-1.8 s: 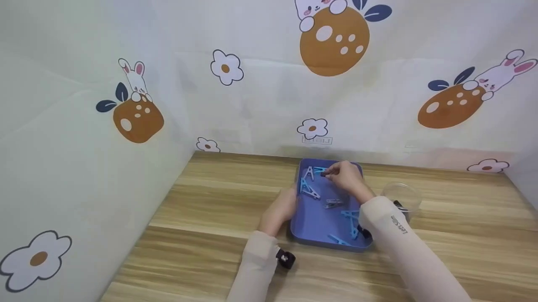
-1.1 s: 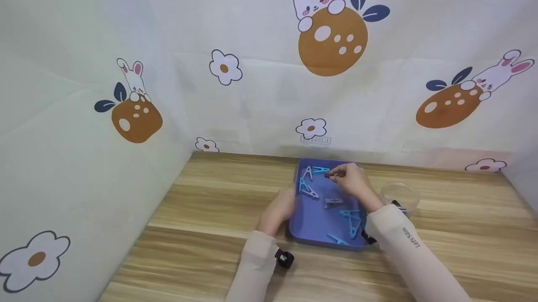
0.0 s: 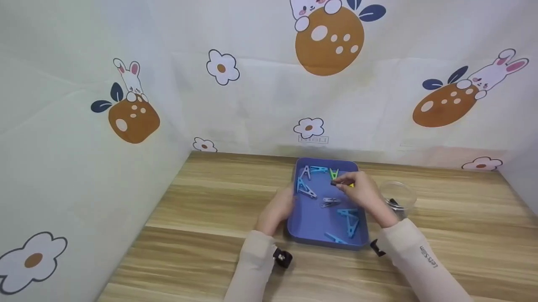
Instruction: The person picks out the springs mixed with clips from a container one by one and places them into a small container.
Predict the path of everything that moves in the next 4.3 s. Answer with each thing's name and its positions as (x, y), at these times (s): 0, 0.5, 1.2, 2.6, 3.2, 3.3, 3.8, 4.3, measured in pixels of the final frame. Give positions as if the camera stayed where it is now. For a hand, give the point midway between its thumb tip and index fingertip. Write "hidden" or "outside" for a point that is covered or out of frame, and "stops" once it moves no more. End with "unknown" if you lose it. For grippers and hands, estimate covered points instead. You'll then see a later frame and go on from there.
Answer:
small black spring clip: (335, 183) (339, 185) (346, 184) (368, 182) (379, 182) (380, 183) (386, 184) (392, 184)
right hand: (333, 187) (338, 190) (345, 189) (366, 186) (378, 187) (379, 187) (385, 188) (391, 188)

